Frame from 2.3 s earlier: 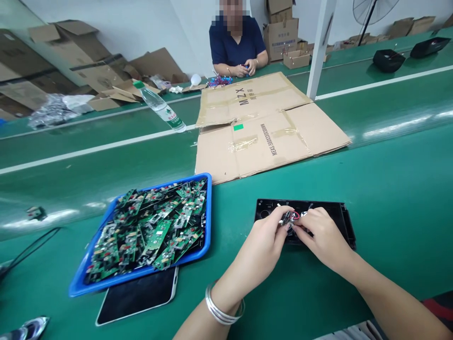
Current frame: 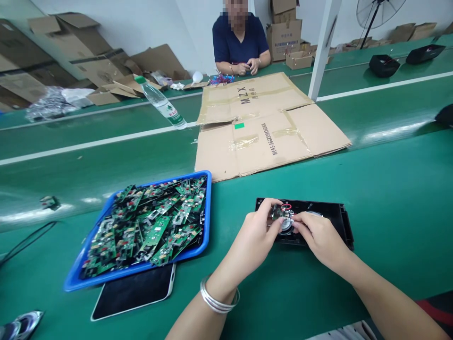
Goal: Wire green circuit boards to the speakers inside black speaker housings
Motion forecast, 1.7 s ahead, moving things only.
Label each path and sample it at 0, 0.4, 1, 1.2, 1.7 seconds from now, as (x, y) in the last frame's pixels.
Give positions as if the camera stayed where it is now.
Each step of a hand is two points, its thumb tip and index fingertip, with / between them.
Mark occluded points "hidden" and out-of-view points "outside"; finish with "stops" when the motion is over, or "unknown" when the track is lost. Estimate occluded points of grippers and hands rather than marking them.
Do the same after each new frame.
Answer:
left hand: (282, 218)/(285, 208) (285, 220)/(289, 211) (284, 222)/(291, 216) (287, 224)/(293, 217) (283, 223)/(274, 214)
right hand: (296, 221)/(291, 225) (295, 220)/(295, 232) (294, 223)/(298, 225) (293, 223)/(300, 227) (300, 223)/(303, 198)

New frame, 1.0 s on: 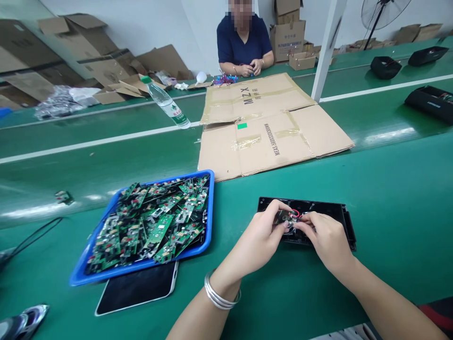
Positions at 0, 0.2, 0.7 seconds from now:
small green circuit board with wires: (285, 218) (286, 219) (274, 216)
left hand: (287, 222)/(294, 217) (290, 224)/(296, 217) (286, 222)/(278, 214)
right hand: (297, 223)/(301, 225) (296, 223)/(303, 227) (303, 223)/(307, 199)

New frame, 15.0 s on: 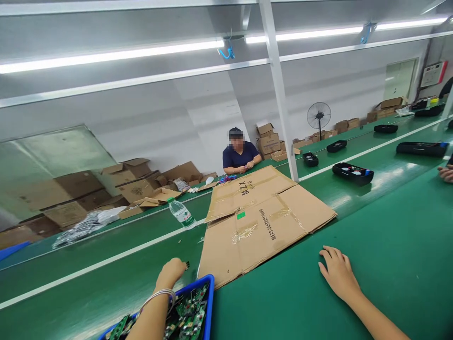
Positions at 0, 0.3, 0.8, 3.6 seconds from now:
narrow green circuit board: hidden (254, 258) (272, 289) (272, 289)

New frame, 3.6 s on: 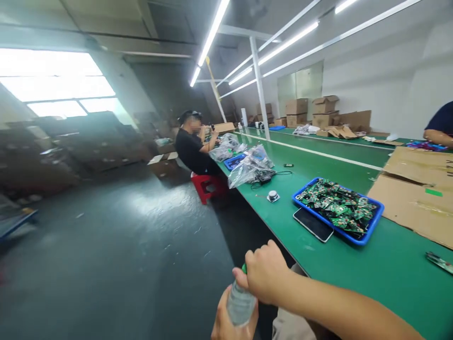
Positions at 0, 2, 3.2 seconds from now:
clear plastic water bottle: (241, 302) (232, 314) (211, 337)
green bottle cap: (246, 269) (198, 290) (276, 260)
left hand: (244, 301)/(228, 288) (253, 326)/(235, 295) outside/(226, 308)
right hand: (231, 276)/(248, 270) (211, 314)/(227, 282) (291, 253)/(286, 258)

